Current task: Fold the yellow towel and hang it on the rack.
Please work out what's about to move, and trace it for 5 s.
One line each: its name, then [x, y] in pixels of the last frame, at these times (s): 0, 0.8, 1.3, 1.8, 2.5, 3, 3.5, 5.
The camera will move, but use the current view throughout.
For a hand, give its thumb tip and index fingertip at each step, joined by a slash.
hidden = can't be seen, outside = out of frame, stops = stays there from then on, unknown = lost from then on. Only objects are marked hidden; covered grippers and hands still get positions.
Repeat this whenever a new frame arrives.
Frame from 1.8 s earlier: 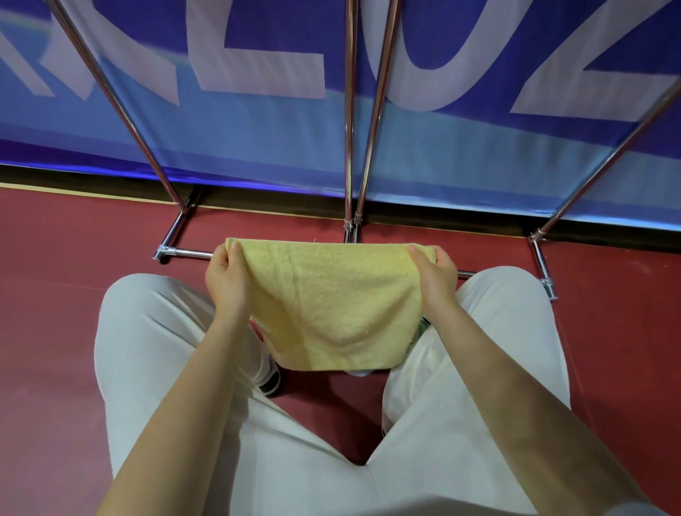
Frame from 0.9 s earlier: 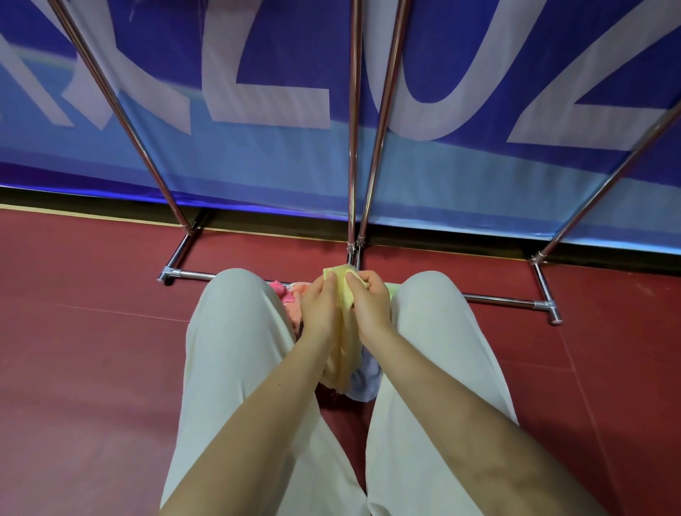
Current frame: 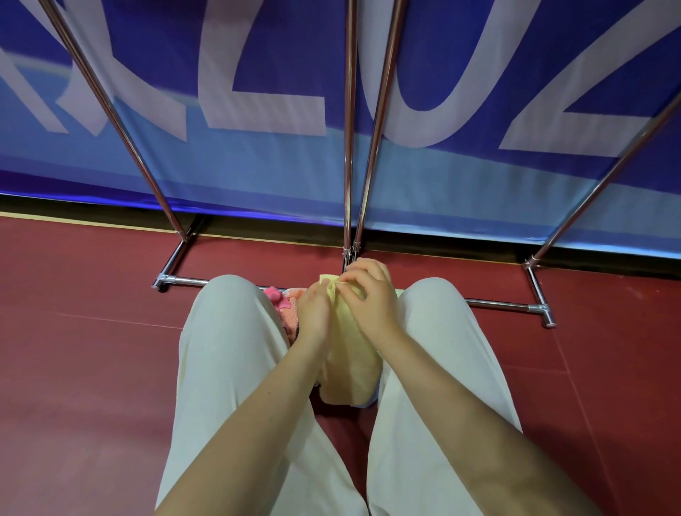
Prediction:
yellow towel: [349, 346] [342, 330] [324, 323] [326, 327] [347, 320] [349, 323] [333, 317] [301, 305]
left hand: [324, 283]/[335, 284] [323, 278]/[329, 295] [306, 286]/[314, 294] [311, 282]/[322, 289] [303, 279]/[319, 285] [330, 281]/[346, 281] [314, 277]/[329, 278] [276, 249]/[289, 246]
right hand: [340, 283]/[339, 283] [339, 290]/[342, 295] [344, 309]/[348, 294] [355, 308]/[371, 316] [372, 276]/[381, 284] [352, 275]/[352, 287] [339, 286]/[346, 258] [318, 313]/[313, 304]

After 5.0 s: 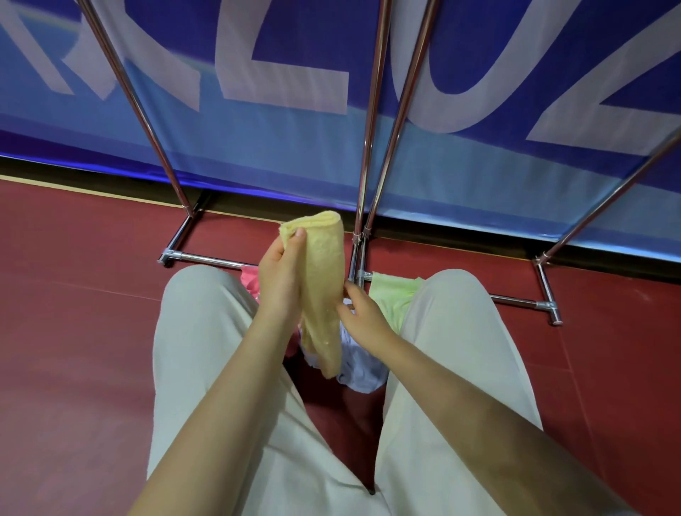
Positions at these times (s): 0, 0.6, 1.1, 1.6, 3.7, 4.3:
yellow towel: [321, 289] [305, 280] [329, 279] [353, 90] outside outside
left hand: [302, 231]/[315, 229] [257, 220]/[269, 218] [256, 228]/[265, 235] [235, 59]/[233, 47] outside [280, 19]/[307, 39]
right hand: [336, 299]/[330, 289] [325, 295]/[319, 292] [353, 277]/[368, 296] [375, 21]/[381, 47] outside [345, 32]/[338, 42]

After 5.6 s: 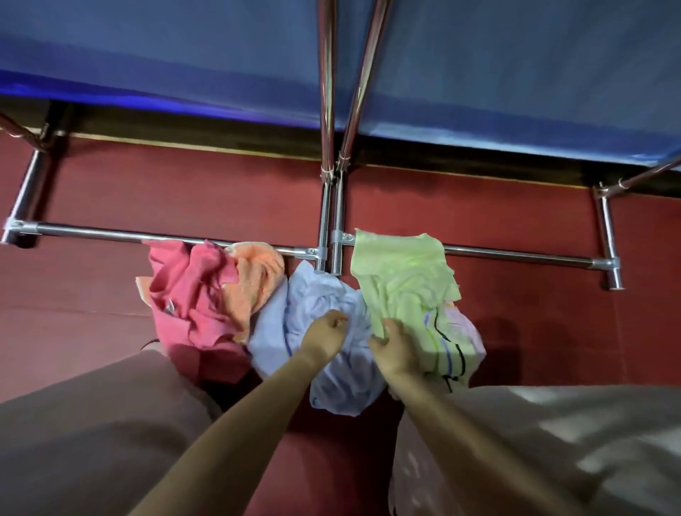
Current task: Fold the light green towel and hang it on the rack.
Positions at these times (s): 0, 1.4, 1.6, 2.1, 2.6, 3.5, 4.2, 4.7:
light green striped towel: [413, 306] outside outside outside outside outside outside outside
left hand: [339, 322]/[343, 325] [315, 409]/[324, 460] [188, 497]/outside outside outside outside outside outside
right hand: [372, 340]/[381, 328] [409, 402]/[403, 411] outside/[338, 511] [407, 465]/[408, 464] outside/[409, 515] outside outside [411, 451]/[401, 438]

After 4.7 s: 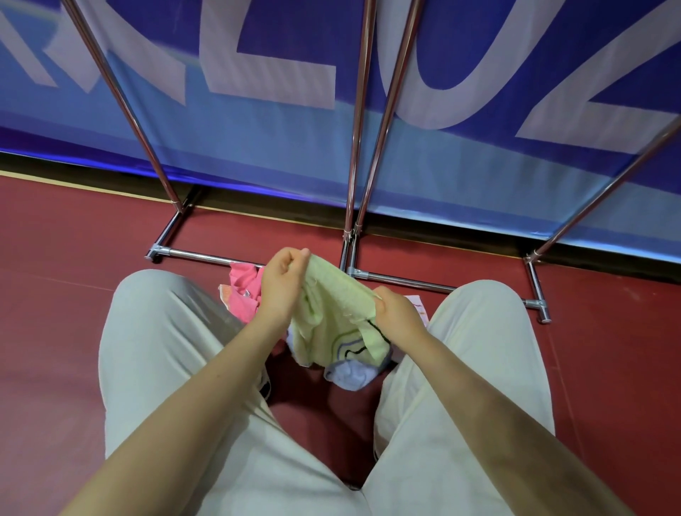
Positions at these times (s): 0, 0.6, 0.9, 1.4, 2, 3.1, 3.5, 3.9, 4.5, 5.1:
light green striped towel: [332, 314] [326, 306] [336, 328] [332, 340] [337, 314] [342, 289] [342, 318] [347, 318] [340, 315] [342, 322]
left hand: [306, 250]/[302, 269] [259, 239]/[264, 260] [268, 264]/[276, 263] [328, 279]/[336, 278] [322, 280]/[312, 290] [270, 247]/[267, 256] [297, 258]/[305, 261] [338, 271]/[344, 286] [321, 265]/[333, 267] [323, 265]/[335, 257]
right hand: [380, 299]/[377, 303] [393, 280]/[388, 289] [407, 290]/[404, 294] [337, 289]/[327, 286] [397, 264]/[387, 268] [432, 267]/[423, 267] [411, 274]/[394, 267] [373, 264]/[359, 256] [344, 269]/[337, 257] [343, 267]/[345, 273]

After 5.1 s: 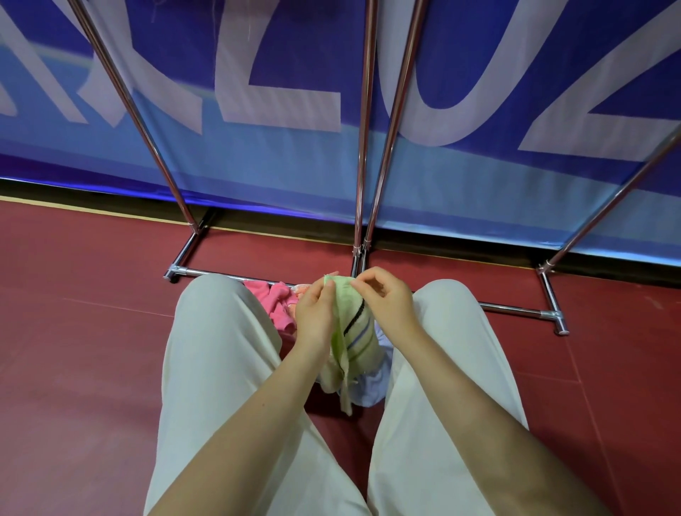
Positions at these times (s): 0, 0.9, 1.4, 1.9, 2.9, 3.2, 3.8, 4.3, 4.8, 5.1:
light green striped towel: [351, 335] [346, 341] [312, 334] [317, 327] [326, 297] [353, 296] [355, 319] [351, 333] [352, 324] [356, 329]
left hand: [332, 280]/[342, 272] [339, 283]/[342, 300] [238, 256]/[247, 267] [242, 256]/[254, 272] [226, 259]/[239, 269] [245, 256]/[256, 270] [304, 283]/[311, 296] [339, 283]/[356, 283] [339, 288]/[352, 288] [341, 296]/[352, 297]
right hand: [351, 281]/[353, 286] [352, 289]/[350, 288] [348, 333]/[363, 343] [376, 325]/[383, 316] [418, 273]/[415, 272] [447, 264]/[445, 269] [407, 288]/[404, 296] [359, 283]/[358, 290] [352, 290]/[354, 283] [356, 287]/[358, 288]

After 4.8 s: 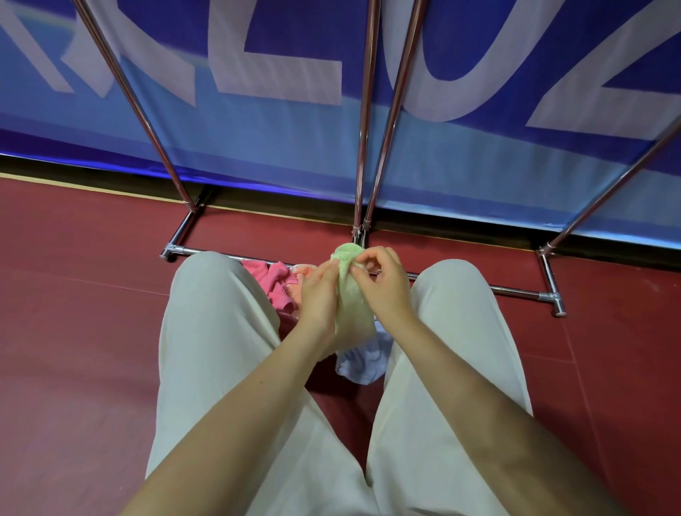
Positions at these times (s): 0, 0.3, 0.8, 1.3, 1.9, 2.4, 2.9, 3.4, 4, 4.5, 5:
light green striped towel: [352, 303] [356, 308] [358, 311] [331, 295] [357, 291] [348, 297] [356, 309] [350, 301] [355, 306] [315, 287] [298, 291]
left hand: [340, 267]/[352, 267] [342, 275]/[353, 276] [345, 266]/[358, 269] [301, 247]/[310, 256] [303, 243]/[318, 243] [311, 261]/[324, 258] [338, 264]/[353, 260] [333, 256]/[348, 254] [346, 254]/[356, 253] [279, 229]/[291, 225] [216, 238]/[225, 233]
right hand: [353, 269]/[354, 262] [357, 266]/[359, 268] [365, 270]/[364, 285] [366, 290]/[377, 294] [399, 248]/[401, 251] [375, 267]/[387, 280] [362, 267]/[356, 275] [353, 269]/[369, 250] [355, 271]/[358, 260] [321, 320]/[325, 313] [340, 301]/[342, 305]

